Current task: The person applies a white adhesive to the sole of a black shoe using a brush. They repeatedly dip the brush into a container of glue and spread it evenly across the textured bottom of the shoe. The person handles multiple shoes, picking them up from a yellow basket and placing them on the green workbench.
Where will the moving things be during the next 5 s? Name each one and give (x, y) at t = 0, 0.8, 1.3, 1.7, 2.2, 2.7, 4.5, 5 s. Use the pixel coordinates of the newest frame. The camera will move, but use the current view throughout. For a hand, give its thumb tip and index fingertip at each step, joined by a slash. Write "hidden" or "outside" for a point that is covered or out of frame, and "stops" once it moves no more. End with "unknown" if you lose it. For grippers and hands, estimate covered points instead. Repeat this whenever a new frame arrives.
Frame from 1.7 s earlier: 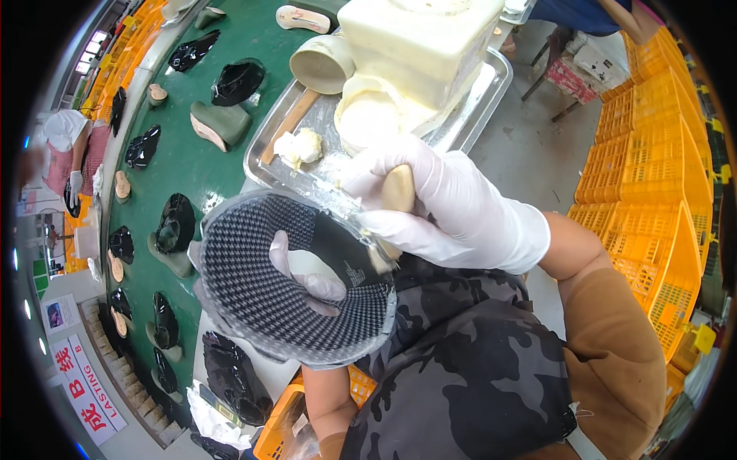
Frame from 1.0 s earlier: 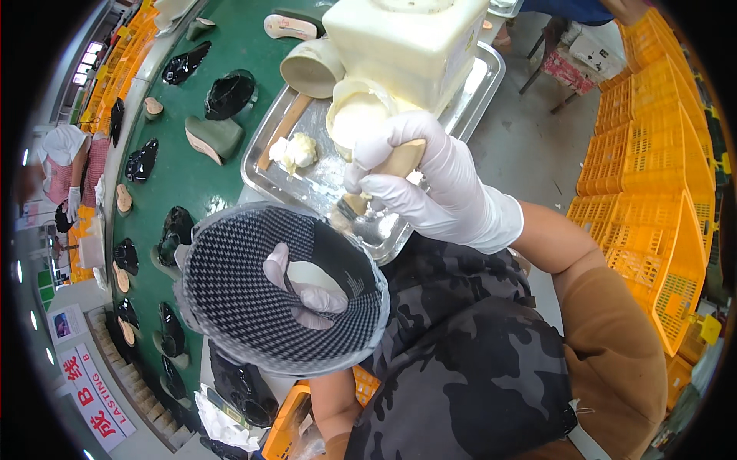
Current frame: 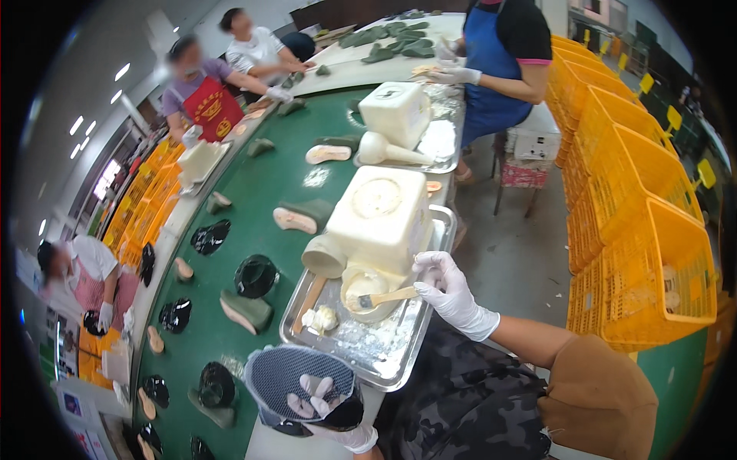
black patent shoe upper: (304, 389) (318, 365) (322, 339) (286, 282) (281, 166) (288, 202) (299, 222) (299, 222)
left hand: (318, 404)/(292, 392) (329, 365)/(304, 352) (337, 375)/(314, 364) (339, 370)/(319, 357) (347, 367)/(329, 355) (358, 373)/(336, 359) outside outside
right hand: (416, 287)/(419, 265) (364, 383)/(357, 400) (382, 338)/(372, 352) (348, 272)/(332, 290) (297, 157)/(309, 163) (310, 201)/(311, 188) (408, 279)/(400, 272) (390, 302)/(378, 294)

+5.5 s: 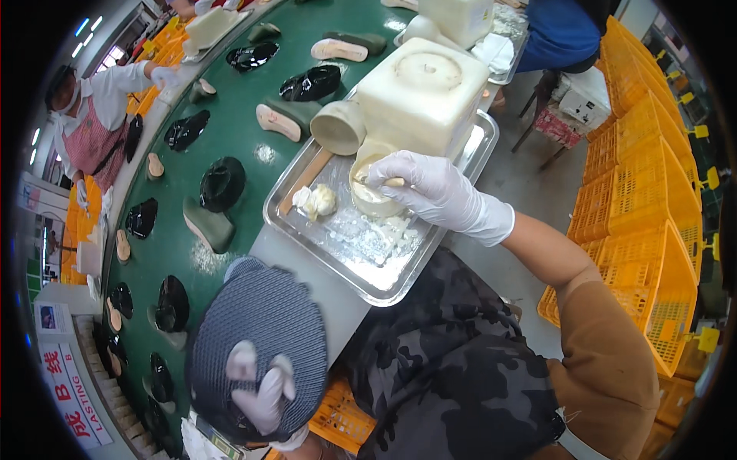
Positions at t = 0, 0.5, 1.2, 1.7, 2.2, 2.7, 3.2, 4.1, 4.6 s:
wooden-handled glue brush: (382, 181) (404, 163) (412, 164) (421, 165) (422, 186) (426, 184) (420, 176) (451, 191) (436, 198)
black patent shoe upper: (258, 351) (346, 298) (357, 294) (336, 299) (323, 296) (318, 283) (313, 284) (306, 314) (302, 309)
left hand: (274, 372)/(260, 351) (350, 306)/(362, 283) (362, 298)/(369, 278) (343, 306)/(338, 275) (341, 305)/(319, 277) (328, 283)/(310, 263) (323, 284)/(315, 274) (328, 293)/(291, 284) (319, 288)/(286, 279)
right hand: (389, 189)/(379, 179) (410, 145)/(398, 144) (395, 172)/(396, 159) (421, 157)/(414, 152) (432, 167)/(420, 160) (429, 167)/(419, 160) (416, 163)/(413, 152) (454, 173)/(445, 160) (425, 212)/(431, 183)

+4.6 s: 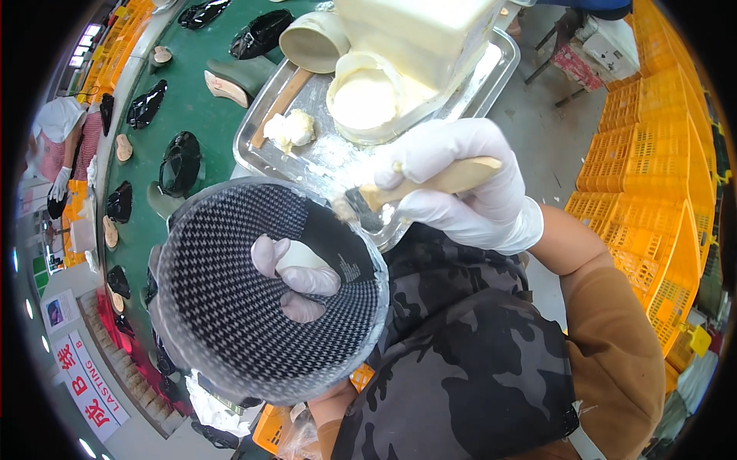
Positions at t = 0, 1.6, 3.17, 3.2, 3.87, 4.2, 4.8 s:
wooden-handled glue brush: (415, 186) hidden (403, 110) (403, 110) (403, 110) (389, 112) (374, 94)
black patent shoe upper: (271, 290) (232, 140) outside stops
black patent shoe upper: (224, 365) (224, 365) (224, 365) (224, 365) (224, 365) (236, 359) (212, 384)
left hand: (281, 274)/(240, 276) (337, 246)/(294, 226) (333, 236)/(315, 220) (333, 237)/(315, 221) (268, 379)/(252, 375) (247, 383)/(229, 379) (221, 404)/(188, 393)
right hand: (396, 207)/(407, 163) (366, 82)/(323, 127) (362, 46)/(332, 24) (401, 86)/(363, 51) (466, 101)/(459, 88) (420, 103)/(396, 96) (396, 104)/(379, 89)

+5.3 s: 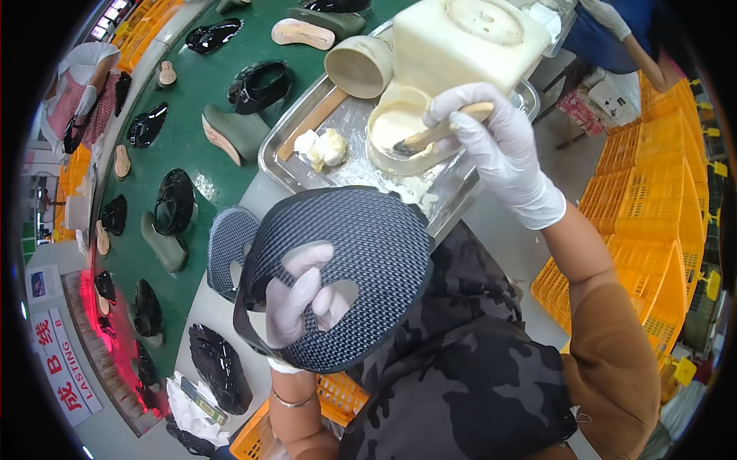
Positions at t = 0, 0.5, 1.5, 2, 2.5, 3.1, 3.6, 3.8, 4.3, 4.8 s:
wooden-handled glue brush: (440, 130) (423, 204) (427, 153) (436, 149) (450, 169) (433, 154) (463, 186) (442, 186) (457, 216) (461, 238)
black patent shoe upper: (334, 278) (374, 291) (345, 278) (336, 267) (342, 225) (322, 236) (301, 265) (287, 275) (306, 279) (308, 287)
left hand: (305, 276)/(325, 252) (361, 255)/(386, 244) (317, 283)/(331, 246) (332, 294)/(305, 255) (292, 288)/(320, 236) (325, 285)/(323, 247) (351, 279)/(309, 240) (315, 274)/(281, 262) (328, 266)/(301, 233) (319, 282)/(284, 251)
right hand: (453, 120)/(439, 113) (412, 220)/(391, 190) (448, 134)/(434, 114) (472, 129)/(467, 102) (497, 125)/(484, 111) (489, 103)/(486, 82) (491, 161)/(501, 132) (457, 162)/(465, 129) (446, 227)/(450, 178) (455, 246)/(460, 201)

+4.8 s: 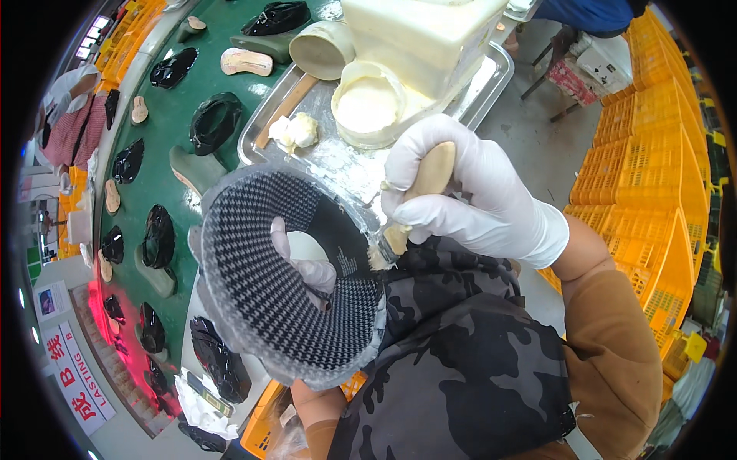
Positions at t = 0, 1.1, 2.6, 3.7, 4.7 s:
wooden-handled glue brush: (412, 207) (415, 103) (407, 117) stops
black patent shoe upper: (290, 274) (255, 212) outside outside outside
left hand: (293, 267)/(257, 239) (265, 238)/(229, 218) (289, 170)/(248, 159) (291, 178)/(265, 165) (311, 176)/(286, 155)
right hand: (399, 214)/(404, 169) (441, 105)/(447, 89) outside outside (324, 28)/(330, 21)

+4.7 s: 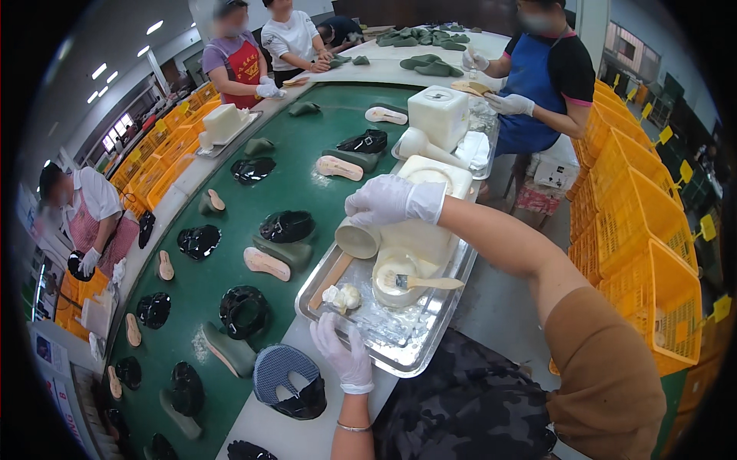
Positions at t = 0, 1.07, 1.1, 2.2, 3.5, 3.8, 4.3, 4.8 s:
wooden-handled glue brush: (424, 282) (424, 282) (424, 282) (424, 282) (421, 269) (411, 272) (433, 263) (437, 263)
black patent shoe upper: (250, 452) (250, 452) (250, 452) (250, 452) (347, 392) (378, 371) (402, 355) (401, 360)
left hand: (353, 332)/(333, 317) (347, 331)/(332, 318) (348, 331)/(332, 318) outside (326, 405)/(326, 389) (362, 372)/(365, 359) (385, 349)/(397, 344) (390, 367)/(391, 361)
right hand: (358, 221)/(359, 214) (357, 218)/(356, 215) (357, 218)/(357, 215) (369, 205)/(368, 200) (428, 268)/(426, 256) (413, 275)/(407, 267) (428, 269)/(416, 262) (430, 275)/(427, 264)

